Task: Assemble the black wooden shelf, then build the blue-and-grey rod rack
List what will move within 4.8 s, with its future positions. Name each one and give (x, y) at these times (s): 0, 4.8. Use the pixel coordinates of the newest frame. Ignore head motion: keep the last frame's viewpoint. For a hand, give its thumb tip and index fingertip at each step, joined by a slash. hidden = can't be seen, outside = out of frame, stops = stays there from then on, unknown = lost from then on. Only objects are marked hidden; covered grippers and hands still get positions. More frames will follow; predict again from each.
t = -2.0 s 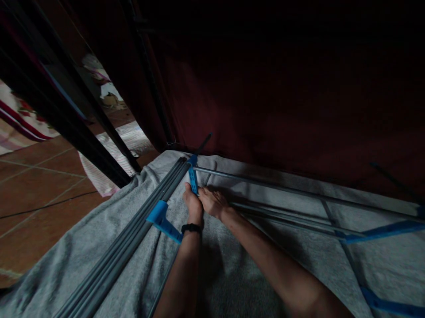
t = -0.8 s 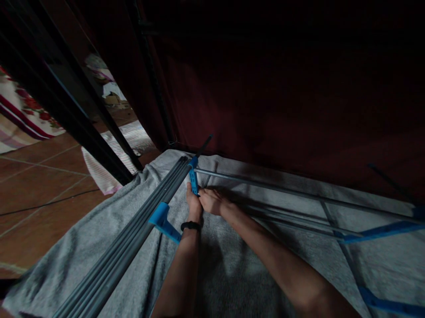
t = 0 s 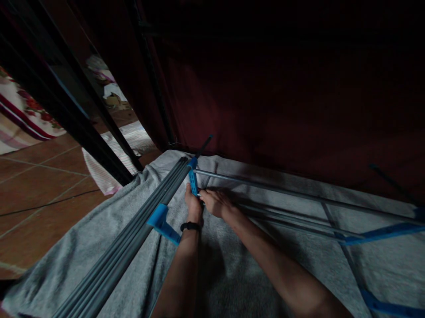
grey metal rod: (269, 210) (276, 220)
left hand: (188, 184)/(194, 191) (206, 158)/(204, 164)
right hand: (201, 198)/(199, 198) (414, 215)/(409, 214)

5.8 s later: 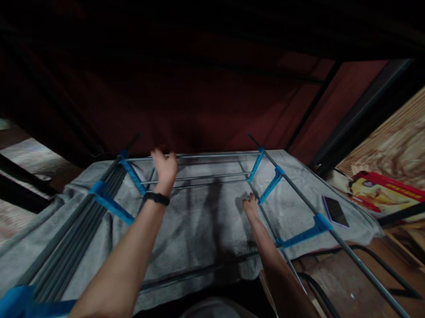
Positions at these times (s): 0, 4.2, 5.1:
grey metal rod: hidden (72, 113) (182, 174)
left hand: (170, 152)/(165, 146) (16, 162)/(25, 165) (198, 175)/(199, 175)
right hand: (244, 200)/(247, 194) (238, 211)/(236, 206) (242, 167)/(244, 167)

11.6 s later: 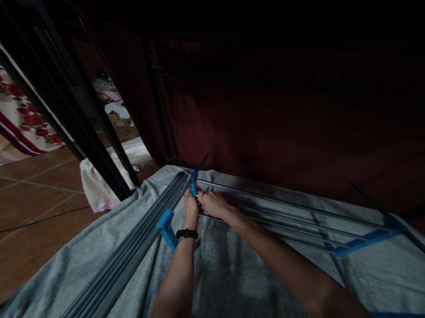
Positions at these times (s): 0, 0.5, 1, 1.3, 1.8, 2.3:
blue-and-grey rod rack frame: (282, 201) (285, 205) (290, 209) (287, 206) (286, 206) (279, 203)
grey metal rod: (272, 211) (274, 213) (278, 220) stops
right hand: (199, 199)/(198, 199) (202, 199)/(198, 197) (232, 208)/(222, 196) (252, 196)/(245, 184) (239, 200)/(235, 196) (237, 197)/(234, 197)

